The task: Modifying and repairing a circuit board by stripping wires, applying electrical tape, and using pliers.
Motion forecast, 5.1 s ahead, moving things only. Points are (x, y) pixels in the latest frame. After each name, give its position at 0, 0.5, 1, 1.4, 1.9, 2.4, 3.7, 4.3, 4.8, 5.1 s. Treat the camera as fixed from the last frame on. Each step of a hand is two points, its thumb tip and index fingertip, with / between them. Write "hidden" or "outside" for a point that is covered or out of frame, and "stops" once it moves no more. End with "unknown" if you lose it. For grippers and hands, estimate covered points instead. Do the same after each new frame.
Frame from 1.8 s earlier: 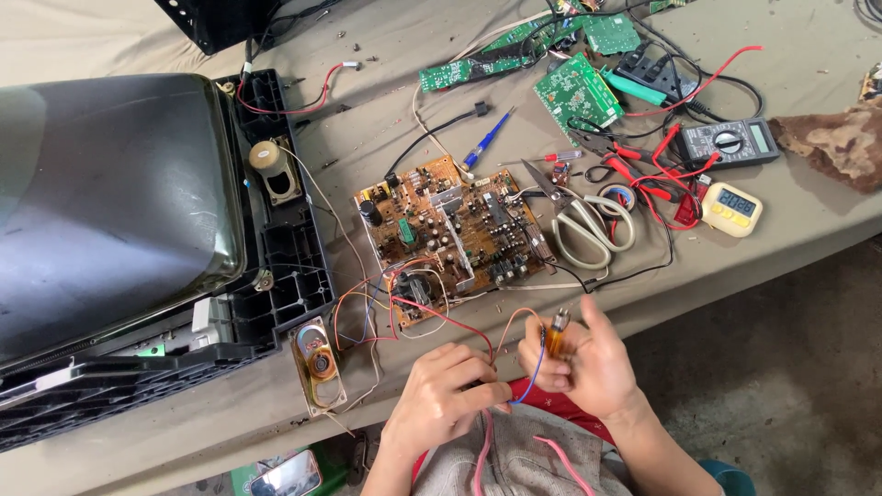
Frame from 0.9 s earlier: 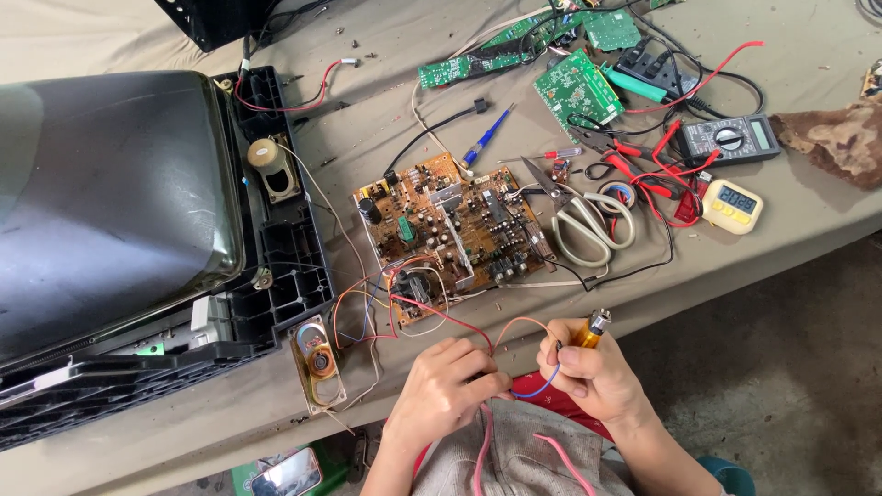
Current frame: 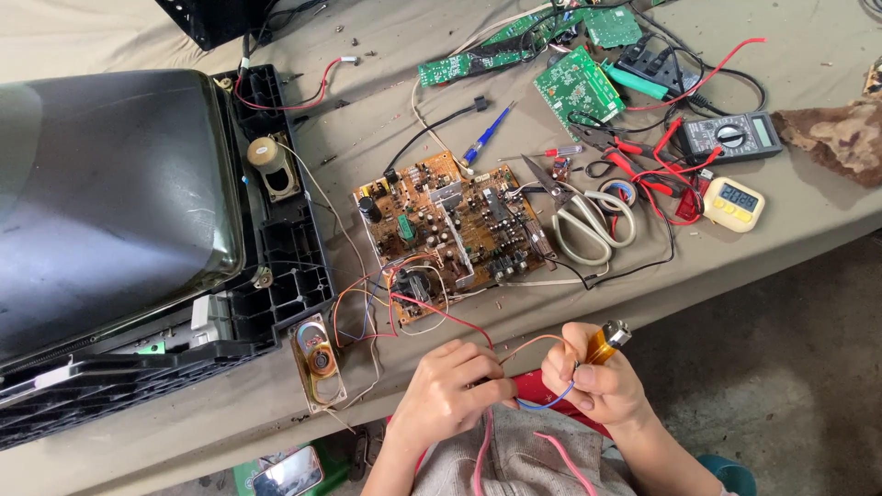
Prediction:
orange lighter: (606, 344) (592, 339) (560, 353) (559, 348) (554, 345) (556, 345) (583, 311) (570, 319) (570, 320) (590, 329)
white switch with blue and orange wires: (500, 393) (500, 393) (495, 393) (496, 395) (497, 395) (495, 394) (492, 384) (493, 385) (487, 371) (488, 371)
left hand: (505, 397)/(509, 390) (509, 397)/(513, 387) (502, 396)/(503, 390) (496, 402)/(504, 398) (497, 403)/(504, 399) (492, 401)/(503, 399) (494, 388)/(496, 383) (491, 392)/(498, 385) (481, 376)/(487, 366) (484, 380)/(489, 369)
right hand: (576, 377)/(583, 372) (597, 338)/(587, 362) (560, 330)/(559, 385) (562, 331)/(563, 374) (561, 321)/(546, 370) (561, 325)/(560, 369) (559, 315)/(569, 342) (580, 338)/(551, 348) (547, 334)/(559, 343) (543, 337)/(559, 350)

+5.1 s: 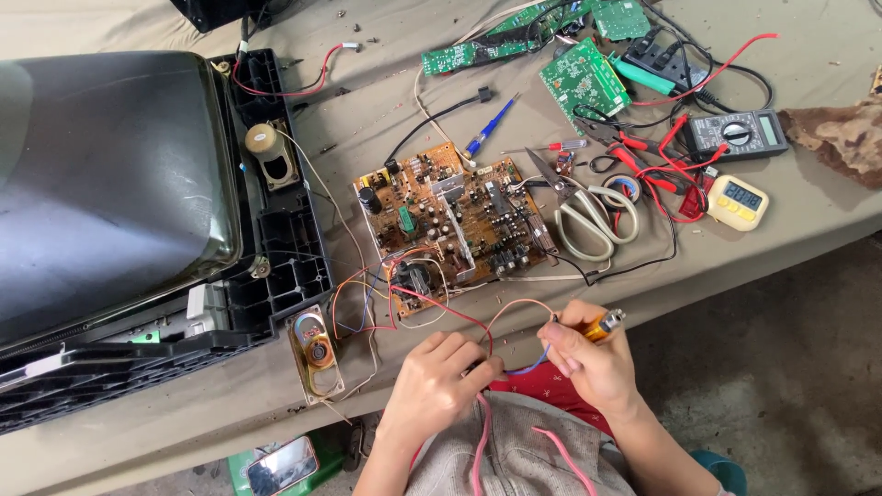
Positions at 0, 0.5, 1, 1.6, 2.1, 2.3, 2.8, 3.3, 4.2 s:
orange lighter: (601, 327) (587, 332) (589, 320) (606, 310) (616, 245) (608, 195) (592, 171) stops
white switch with blue and orange wires: (493, 366) (490, 359) (496, 365) (497, 398) (482, 349) (482, 347) (483, 332) (486, 370) (252, 292)
left hand: (489, 374)/(495, 365) (486, 368)/(492, 358) (497, 373)/(497, 364) (518, 404)/(529, 387) (436, 373)/(461, 295) (428, 379)/(462, 293) (431, 381)/(462, 292) (481, 374)/(480, 319) (255, 304)/(238, 280)
right hand: (549, 333)/(565, 346) (545, 330)/(521, 319) (553, 331)/(553, 330) (567, 319)/(580, 330) (595, 255)/(600, 237) (595, 241)/(629, 194) (508, 365)/(511, 340) (494, 413)/(484, 357) (531, 344)/(513, 332)

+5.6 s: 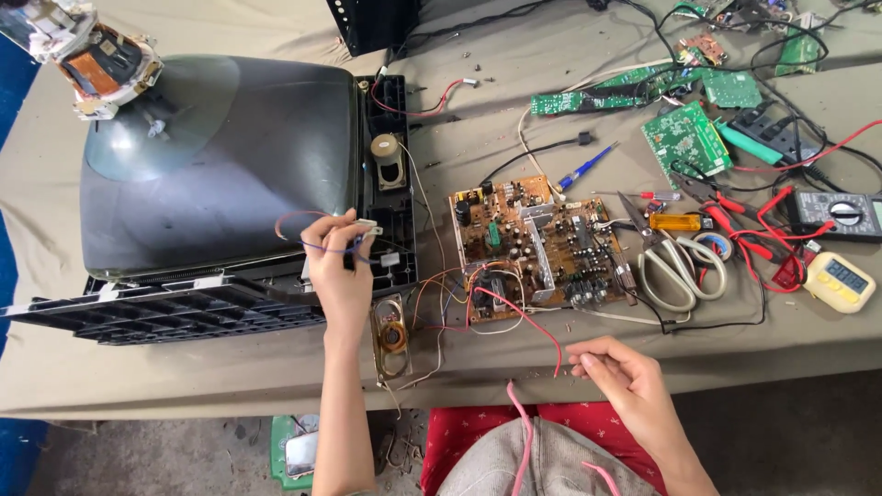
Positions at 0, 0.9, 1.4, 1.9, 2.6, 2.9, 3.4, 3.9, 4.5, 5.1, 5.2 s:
white switch with blue and orange wires: (362, 237) (389, 229) stops
bunch of red and coloured wires: (524, 313) (524, 313) (503, 282) (487, 267) (472, 282) (467, 284) (477, 280) (479, 303) (433, 315) (436, 286) (437, 286)
left hand: (369, 240)/(367, 230) (393, 270)/(400, 253) (475, 334)/(484, 314) (363, 302)/(400, 285) (434, 343)/(398, 292) (435, 340)/(428, 299) (409, 318)/(424, 280) (496, 380)/(505, 375) (432, 329)/(455, 331) (456, 255)/(480, 249) (457, 252)/(479, 244)
right hand: (584, 364)/(568, 356) (586, 354)/(573, 331) (530, 351)/(513, 304) (568, 280)/(546, 267) (576, 280)/(563, 266) (575, 281)/(562, 271) (556, 320)/(540, 293) (543, 345)/(529, 319) (492, 384)/(481, 376) (507, 357)/(525, 354) (521, 375)/(541, 368)

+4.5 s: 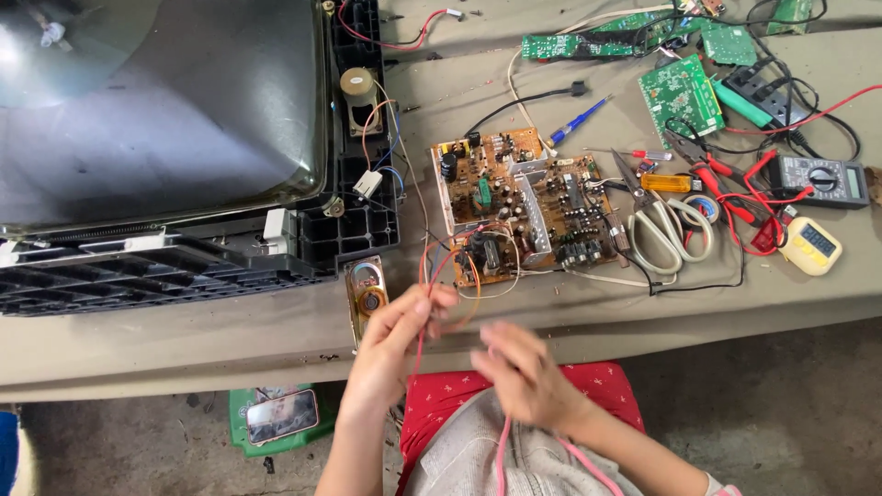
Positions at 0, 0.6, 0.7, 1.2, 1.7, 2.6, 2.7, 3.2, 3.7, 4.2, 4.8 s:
brown circuit board: (524, 205) (524, 205) (524, 205) (524, 205) (524, 205) (521, 208) (519, 211) (508, 218) (518, 217) stops
large scissors with pale handles: (659, 219) (659, 219) (659, 219) (659, 219) (659, 219) (659, 219) (659, 219) (659, 219) (657, 219) (650, 223) (673, 286)
bunch of red and coloured wires: (434, 289) (446, 257) (447, 257) (455, 269) (481, 274) (492, 298) (498, 303) (514, 332) (501, 316) (501, 316) (490, 291)
left hand: (426, 304)/(451, 305) (462, 220)/(490, 215) (463, 217)/(488, 208) (466, 228)/(493, 226) (516, 296)/(527, 280) (513, 334)/(527, 348) (520, 342)/(527, 360) (532, 390)/(544, 400) (484, 399)/(481, 400) (396, 354)/(410, 354) (488, 295)/(496, 249)
right hand: (485, 359)/(477, 352) (501, 330)/(518, 328) (518, 350)/(538, 342) (499, 374)/(491, 364) (533, 366)/(523, 350) (541, 277)/(545, 237) (552, 272)/(544, 238) (567, 268)/(546, 238) (654, 233)/(663, 197) (652, 240)/(662, 209) (657, 296)/(659, 269)

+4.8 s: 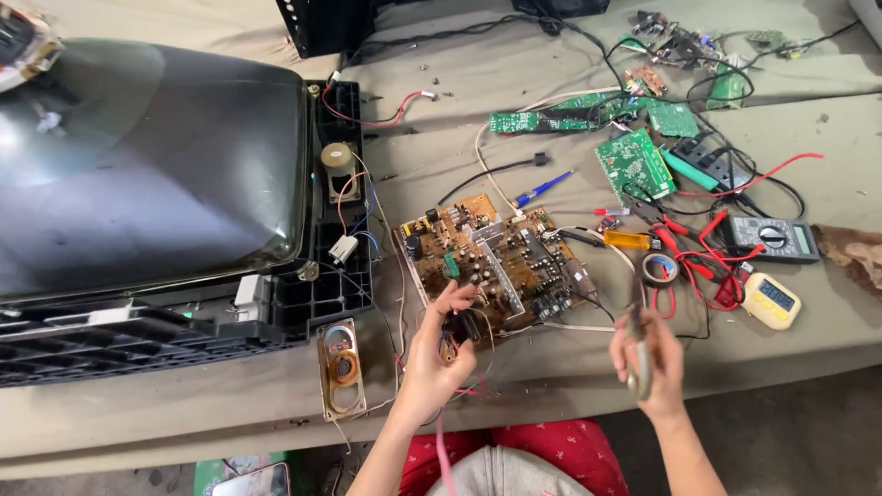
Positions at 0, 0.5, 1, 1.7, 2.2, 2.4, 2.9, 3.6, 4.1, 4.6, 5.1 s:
large scissors with pale handles: (638, 338) (580, 336) (601, 336) (547, 322) (538, 313) (537, 312) (536, 313) (533, 307) stops
bunch of red and coloured wires: (462, 351) (459, 343) (475, 333) (490, 314) (489, 304) stops
left hand: (463, 353)/(467, 309) (454, 325)/(470, 295) (461, 322)/(456, 316) (463, 304)/(464, 302) stops
right hand: (625, 347)/(625, 321) (577, 354)/(564, 345) (601, 369)/(586, 335) (541, 341)/(558, 302) (527, 330)/(556, 291) (542, 326)/(553, 287) (533, 326)/(554, 291) (512, 337)/(549, 292) (522, 330)/(546, 284) (537, 319)/(549, 282) (517, 316)/(549, 292)

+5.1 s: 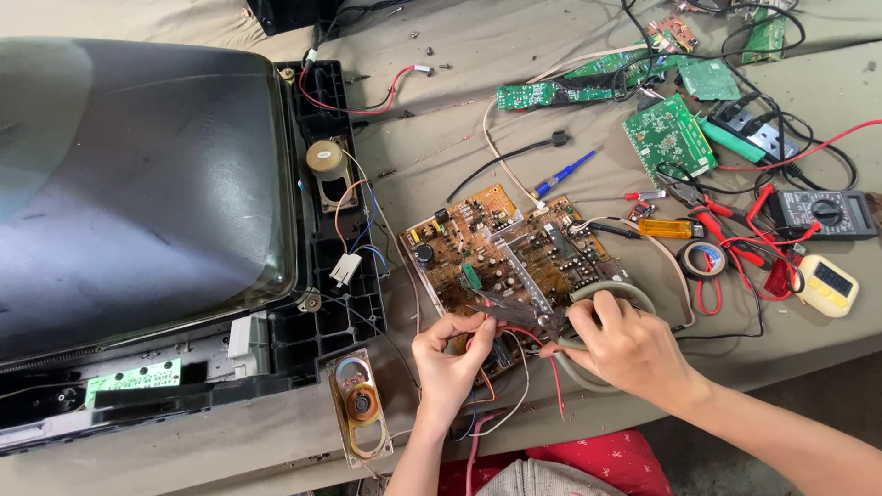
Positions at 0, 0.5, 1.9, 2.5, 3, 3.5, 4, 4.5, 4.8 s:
large scissors with pale handles: (566, 327) (561, 328) (516, 348) (516, 353) (538, 373) (516, 355) (516, 355) (540, 374) (547, 378)
bunch of red and coloured wires: (518, 332) (518, 331) (490, 340) (491, 346) (499, 339) (488, 346) (490, 348) (509, 345) (514, 347)
right hand: (548, 338)/(586, 311) (540, 347)/(578, 321) (507, 368)/(541, 344) (502, 366)/(545, 355) (511, 366)/(544, 399) (473, 386)/(540, 364) (492, 367)/(537, 361) (512, 366)/(523, 395) (546, 387)/(527, 398)

